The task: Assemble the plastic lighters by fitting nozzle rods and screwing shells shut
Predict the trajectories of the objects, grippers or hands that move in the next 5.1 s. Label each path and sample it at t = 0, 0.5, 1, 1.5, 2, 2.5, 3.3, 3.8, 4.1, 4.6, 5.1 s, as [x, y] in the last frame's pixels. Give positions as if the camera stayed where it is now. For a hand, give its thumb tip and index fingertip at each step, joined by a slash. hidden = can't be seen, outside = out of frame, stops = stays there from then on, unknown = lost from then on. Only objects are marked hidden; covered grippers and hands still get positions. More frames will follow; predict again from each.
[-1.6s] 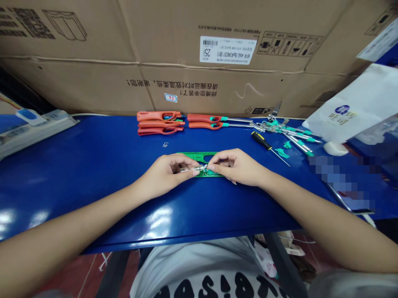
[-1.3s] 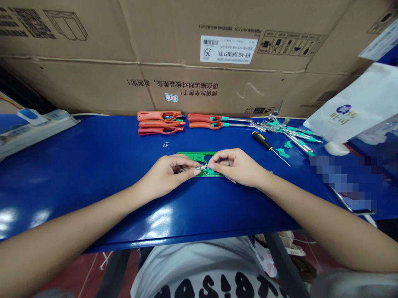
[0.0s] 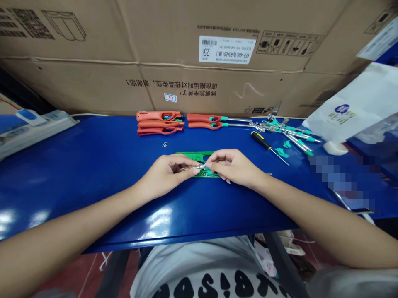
metal nozzle rod with teal collar: [269, 174] [269, 174] [269, 174] [269, 174] [269, 174] [269, 174] hidden hidden hidden hidden [230, 170]
left hand: [202, 171]/[202, 168] [202, 174]/[203, 168] [200, 171]/[199, 166] [200, 173]/[202, 167] [199, 171]/[201, 165] [199, 172]/[201, 166] [191, 177]/[195, 173] [193, 175]/[196, 174] [193, 174]/[196, 174] [192, 175]/[196, 176] [190, 175]/[194, 173]
right hand: [205, 166]/[207, 168] [203, 166]/[207, 169] [204, 167]/[208, 167] [203, 169]/[207, 169] [204, 167]/[208, 168] [205, 167]/[207, 167] [210, 178]/[203, 167] [212, 178]/[202, 168] [212, 187]/[195, 173] [212, 196]/[194, 173] [216, 172]/[208, 166]

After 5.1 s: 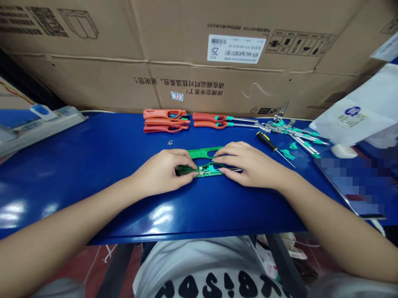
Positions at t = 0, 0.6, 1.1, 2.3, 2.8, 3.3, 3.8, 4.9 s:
left hand: [195, 174]/[199, 171] [198, 177]/[207, 174] [198, 178]/[207, 175] [199, 178]/[201, 177] [199, 178]/[203, 178] [199, 178]/[201, 175] [187, 173]/[188, 175] [189, 175]/[190, 166]
right hand: [221, 171]/[213, 165] [219, 176]/[218, 175] [220, 173]/[219, 176] [221, 188]/[204, 175] [221, 189]/[202, 175] [224, 163]/[212, 157] [228, 170]/[228, 168] [225, 159]/[225, 158]

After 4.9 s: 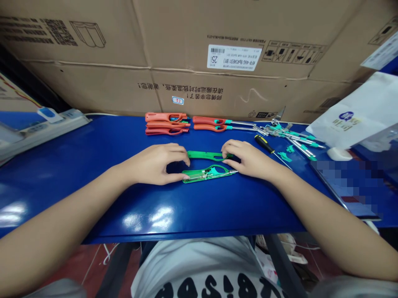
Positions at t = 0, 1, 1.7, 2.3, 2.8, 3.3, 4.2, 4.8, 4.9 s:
green lighter shell cover half: [206, 156] [204, 170] [204, 172] [203, 173] [203, 173] [202, 172] [205, 170] [203, 172] [202, 174]
left hand: [189, 176]/[189, 168] [195, 180]/[195, 172] [193, 180]/[197, 173] [195, 181]/[197, 174] [195, 181]/[198, 173] [189, 181]/[196, 174] [197, 177]/[191, 179] [200, 177]/[197, 174] [199, 181]/[202, 168]
right hand: [224, 161]/[224, 160] [215, 177]/[210, 165] [216, 178]/[212, 169] [216, 179]/[213, 169] [216, 179]/[213, 169] [217, 179]/[209, 169] [216, 177]/[214, 175] [218, 170]/[220, 174] [218, 169]/[224, 175]

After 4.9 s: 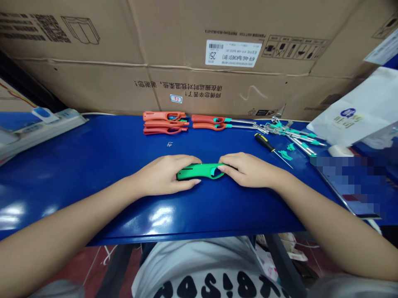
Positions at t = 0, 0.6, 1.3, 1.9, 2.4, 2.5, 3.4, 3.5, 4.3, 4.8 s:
green lighter shell half with teal trigger: [201, 171] [203, 178] [202, 168] [197, 159] [199, 166] [198, 164] [199, 168] [199, 168] [204, 164] [206, 168]
green lighter shell cover half: [201, 174] [203, 179] [203, 170] [197, 162] [199, 169] [198, 166] [199, 171] [199, 171] [204, 167] [206, 171]
metal nozzle rod with teal collar: hidden hidden hidden [236, 157] [228, 164] [227, 161] [227, 165] [226, 166] [240, 160] [252, 164]
black and yellow screwdriver: [269, 146] [269, 146] [269, 146] [269, 146] [269, 146] [269, 146] [269, 146] [269, 146] [269, 146] [260, 135]
left hand: [199, 181]/[201, 168] [202, 186]/[198, 180] [196, 178]/[196, 170] [191, 168]/[193, 163] [195, 173]/[189, 176] [196, 173]/[187, 178] [197, 177]/[183, 183] [196, 177]/[187, 182] [194, 171]/[198, 162] [192, 176]/[194, 167]
right hand: [218, 169]/[224, 175] [210, 184]/[205, 178] [223, 171]/[228, 173] [233, 163]/[237, 160] [224, 168]/[223, 167] [221, 167]/[220, 166] [223, 169]/[220, 169] [222, 171]/[220, 170] [230, 164]/[236, 161] [242, 142]/[252, 141]

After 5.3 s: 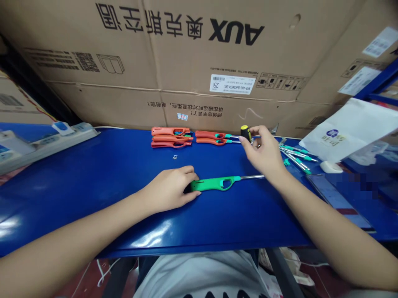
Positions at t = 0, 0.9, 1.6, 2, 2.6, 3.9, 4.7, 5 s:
metal nozzle rod with teal collar: [251, 177] [255, 176] [242, 176] [242, 176] [243, 176] hidden hidden hidden
black and yellow screwdriver: [248, 135] [198, 150] [236, 150] [236, 152] [238, 154] [232, 164] [233, 170] [231, 174]
small silver screw: hidden [176, 154] [206, 165] [204, 171] [206, 181] [204, 183] [208, 192] [208, 193]
left hand: [197, 192]/[197, 184] [205, 196]/[201, 184] [206, 177]/[209, 177] [207, 174]/[208, 174] [203, 183]/[202, 185] [204, 186]/[201, 190] [208, 203]/[214, 188] [210, 204]/[213, 189]
right hand: [240, 140]/[245, 137] [201, 153]/[208, 147] [248, 139]/[245, 144] [249, 142]/[246, 143] [248, 140]/[247, 142] [237, 156]/[240, 151] [237, 164]/[237, 156] [231, 177]/[232, 160]

